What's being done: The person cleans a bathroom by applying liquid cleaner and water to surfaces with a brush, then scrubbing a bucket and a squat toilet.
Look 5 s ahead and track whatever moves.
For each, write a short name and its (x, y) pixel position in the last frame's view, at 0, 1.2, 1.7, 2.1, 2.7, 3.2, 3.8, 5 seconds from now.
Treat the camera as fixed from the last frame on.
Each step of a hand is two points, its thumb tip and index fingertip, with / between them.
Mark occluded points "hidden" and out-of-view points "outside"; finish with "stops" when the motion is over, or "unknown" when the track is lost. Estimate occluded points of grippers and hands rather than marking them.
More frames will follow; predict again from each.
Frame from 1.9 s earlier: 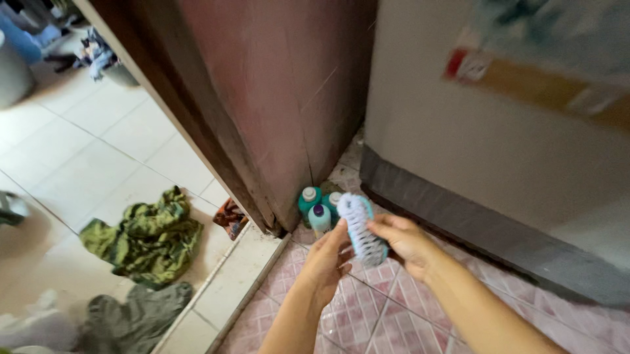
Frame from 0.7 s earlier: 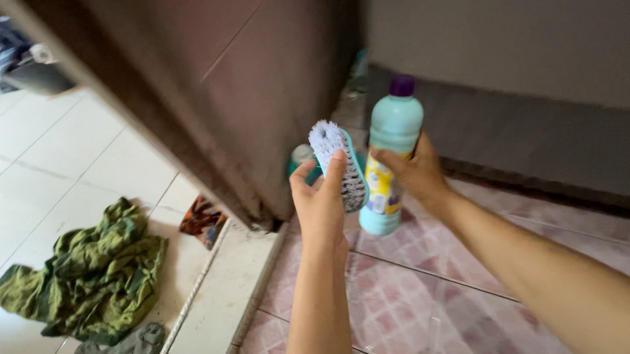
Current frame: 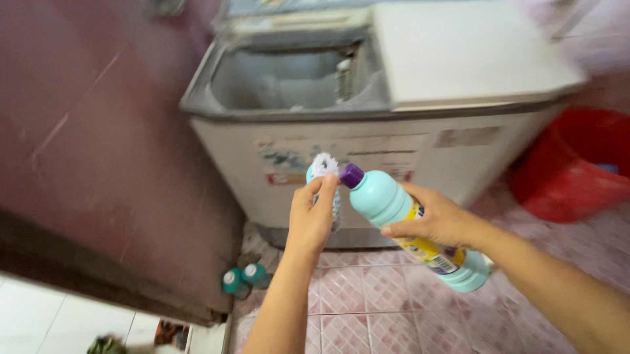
teal scrub brush with white bristles: (326, 191) outside outside outside outside (611, 197) (616, 209) (618, 210)
light teal cleaner bottle with yellow label: (418, 230) outside outside outside outside outside outside outside
purple bottle cap: (350, 176) outside outside outside outside outside outside outside
left hand: (333, 178)/(343, 189) outside outside outside outside (628, 195)/(610, 206) (628, 201)/(621, 205) outside/(626, 202)
right hand: (383, 231)/(378, 200) outside outside outside outside outside outside outside

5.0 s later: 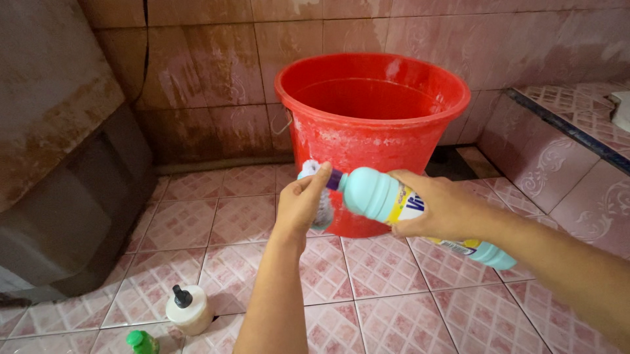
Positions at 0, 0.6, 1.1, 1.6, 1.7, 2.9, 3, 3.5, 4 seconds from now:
teal scrub brush with white bristles: (316, 196) (296, 180) (296, 187) (304, 190) (311, 189) (341, 190) (340, 192) (331, 195) (306, 192)
light teal cleaner bottle with yellow label: (425, 216) (423, 208) (400, 180) (427, 179) (440, 178) (489, 186) (475, 188) (466, 201) (408, 212)
purple bottle cap: (334, 179) (324, 178) (313, 164) (319, 168) (329, 166) (360, 169) (359, 171) (351, 173) (322, 169)
left hand: (327, 167)/(336, 180) (321, 165)/(318, 190) (308, 155)/(313, 178) (316, 158)/(319, 177) (325, 158)/(326, 174) (359, 162)/(354, 177) (358, 163)/(352, 177) (350, 166)/(345, 182) (320, 163)/(318, 177)
right hand: (389, 235)/(382, 182) (394, 230)/(385, 171) (360, 177)/(384, 170) (390, 177)/(412, 161) (403, 178)/(424, 161) (451, 191)/(456, 163) (441, 195)/(447, 167) (435, 208)/(438, 181) (383, 213)/(398, 192)

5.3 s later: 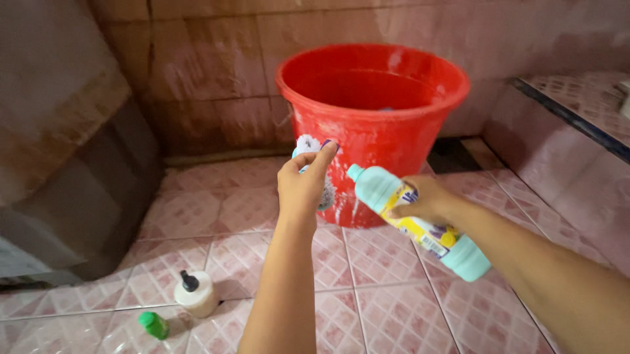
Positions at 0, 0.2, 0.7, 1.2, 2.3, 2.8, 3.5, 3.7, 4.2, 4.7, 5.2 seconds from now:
teal scrub brush with white bristles: (315, 172) (289, 150) outside outside outside outside outside outside outside outside outside
light teal cleaner bottle with yellow label: (420, 222) (384, 195) outside outside outside outside outside outside outside outside outside
purple bottle cap: (328, 146) (303, 121) outside outside outside outside outside outside outside outside outside
left hand: (331, 146)/(329, 163) (305, 118)/(306, 139) outside outside outside outside outside outside outside outside outside
right hand: (388, 216)/(393, 200) (357, 191)/(353, 173) outside outside outside outside outside outside outside outside outside

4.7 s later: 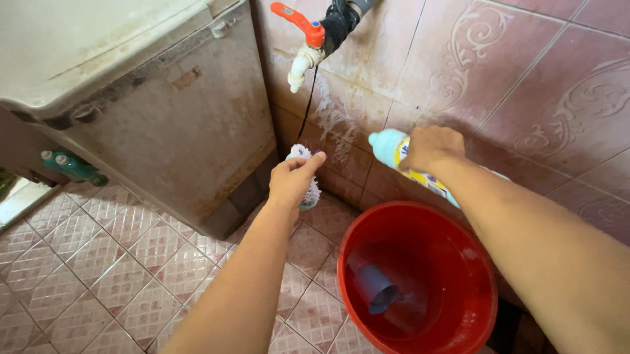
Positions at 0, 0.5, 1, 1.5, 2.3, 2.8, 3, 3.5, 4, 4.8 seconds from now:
teal scrub brush with white bristles: (304, 177) (296, 179) (313, 183) (340, 181) (357, 186) (318, 183) (297, 188) (285, 189) (286, 190) (317, 191)
light teal cleaner bottle with yellow label: (437, 167) (440, 156) (469, 173) (504, 184) (522, 190) (466, 181) (443, 192) (419, 196) (417, 198) (456, 206)
purple bottle cap: (320, 156) (312, 157) (331, 163) (359, 161) (376, 166) (335, 164) (313, 168) (300, 169) (301, 170) (335, 171)
left hand: (321, 155)/(315, 167) (314, 156)/(309, 171) (333, 162)/(325, 177) (362, 161)/(352, 175) (381, 167)/(370, 181) (337, 164)/(330, 176) (316, 167)/(309, 180) (304, 169)/(297, 182) (305, 170)/(297, 183) (338, 173)/(327, 184)
right hand: (403, 172)/(419, 151) (410, 164)/(417, 146) (439, 173)/(441, 163) (473, 186)/(474, 173) (482, 179)/(484, 173) (434, 185)/(440, 171) (412, 195)/(423, 179) (388, 197)/(397, 180) (387, 201)/(398, 184) (425, 209)/(430, 195)

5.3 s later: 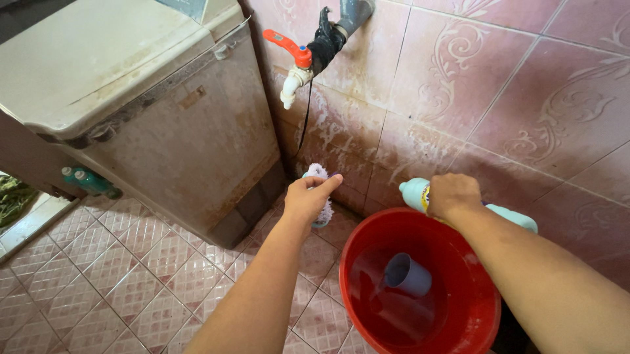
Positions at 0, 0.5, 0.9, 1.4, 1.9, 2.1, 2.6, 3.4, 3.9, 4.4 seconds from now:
teal scrub brush with white bristles: (318, 195) (322, 191) (318, 187) (299, 176) (295, 176) (299, 170) (334, 179) (376, 184) (407, 195) (432, 205)
light teal cleaner bottle with yellow label: (466, 209) (465, 202) (464, 205) (442, 198) (440, 200) (463, 207) (490, 231) (548, 266) (585, 299) (626, 344)
purple bottle cap: (336, 178) (341, 175) (337, 171) (318, 160) (315, 161) (321, 156) (357, 167) (403, 171) (439, 184) (468, 199)
left hand: (339, 178)/(330, 189) (344, 175)/(334, 186) (340, 170)/(330, 182) (321, 159)/(313, 170) (317, 160)/(308, 171) (321, 157)/(312, 167) (360, 168)/(347, 178) (408, 175)/(391, 181) (443, 189)/(421, 196) (473, 204)/(448, 208)
right hand: (435, 212)/(441, 198) (432, 202)/(442, 187) (431, 206)/(441, 193) (409, 198)/(422, 184) (412, 201)/(429, 188) (431, 204)/(443, 193) (453, 224)/(467, 213) (500, 255)/(522, 240) (532, 281)/(555, 266) (570, 317)/(598, 307)

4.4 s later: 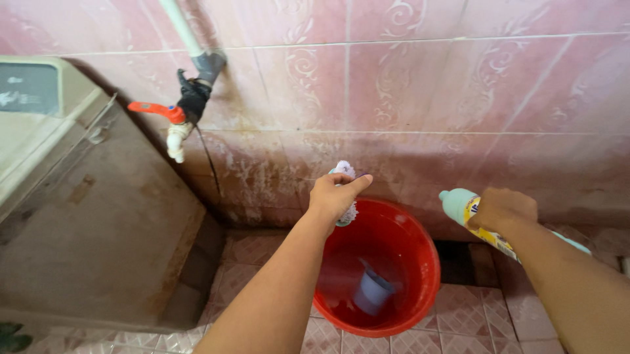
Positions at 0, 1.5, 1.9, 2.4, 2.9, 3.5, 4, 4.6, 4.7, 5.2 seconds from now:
teal scrub brush with white bristles: (344, 193) (518, 267) outside outside outside outside outside outside outside outside
light teal cleaner bottle with yellow label: (510, 229) outside outside outside outside outside outside outside outside outside
purple bottle cap: (365, 177) (549, 247) outside outside outside outside outside outside outside outside
left hand: (369, 179)/(357, 189) (555, 240)/(541, 249) outside outside outside/(602, 335) outside outside outside outside outside
right hand: (473, 229)/(486, 213) outside outside outside outside outside outside outside outside outside

